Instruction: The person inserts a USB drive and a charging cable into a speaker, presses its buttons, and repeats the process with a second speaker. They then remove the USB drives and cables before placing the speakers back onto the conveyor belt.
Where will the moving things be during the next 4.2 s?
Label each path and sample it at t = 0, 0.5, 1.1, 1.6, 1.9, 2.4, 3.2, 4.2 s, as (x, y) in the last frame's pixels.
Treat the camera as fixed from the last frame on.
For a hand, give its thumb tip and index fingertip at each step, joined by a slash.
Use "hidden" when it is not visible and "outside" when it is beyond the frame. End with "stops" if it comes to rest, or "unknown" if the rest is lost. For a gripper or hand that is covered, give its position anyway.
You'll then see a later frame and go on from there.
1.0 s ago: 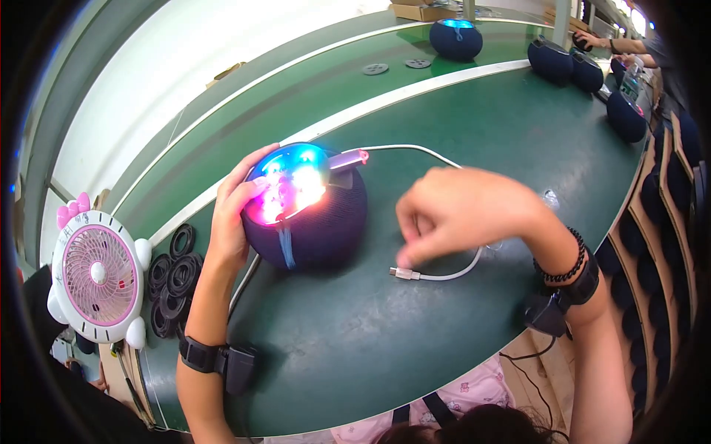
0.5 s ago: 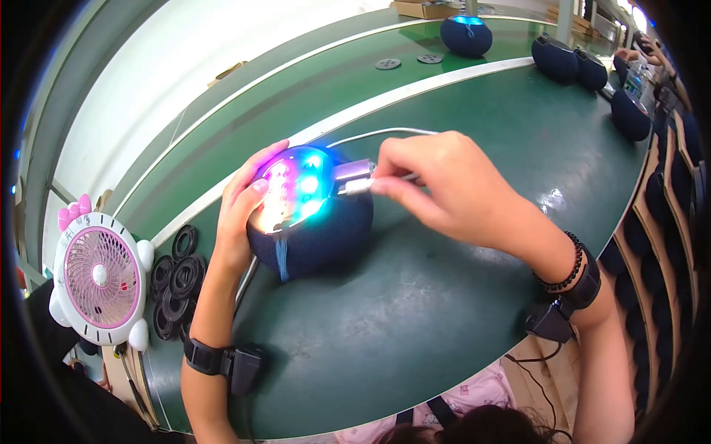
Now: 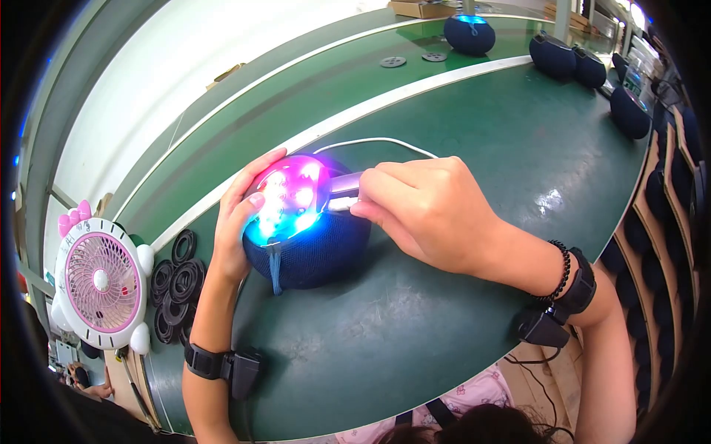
round blue speaker with colorful lights: (306, 221) (303, 226) (305, 229) (307, 231) (323, 232) (324, 239) (321, 242) (317, 246)
white charging cable: (413, 148) (413, 153) (427, 164) (409, 157) (420, 250) stops
left hand: (260, 195)/(279, 152) (261, 202)/(283, 155) (261, 199)/(292, 161) (270, 202)/(298, 161) (276, 208)/(308, 162) (286, 215)/(312, 167) (285, 221)/(312, 170) (303, 241)/(304, 163)
right hand: (358, 212)/(379, 201) (363, 224)/(387, 214) (378, 236)/(384, 228) (368, 228)/(387, 220) (381, 155)/(379, 143) (366, 181)/(342, 170) (358, 204)/(341, 174) (360, 217)/(324, 163)

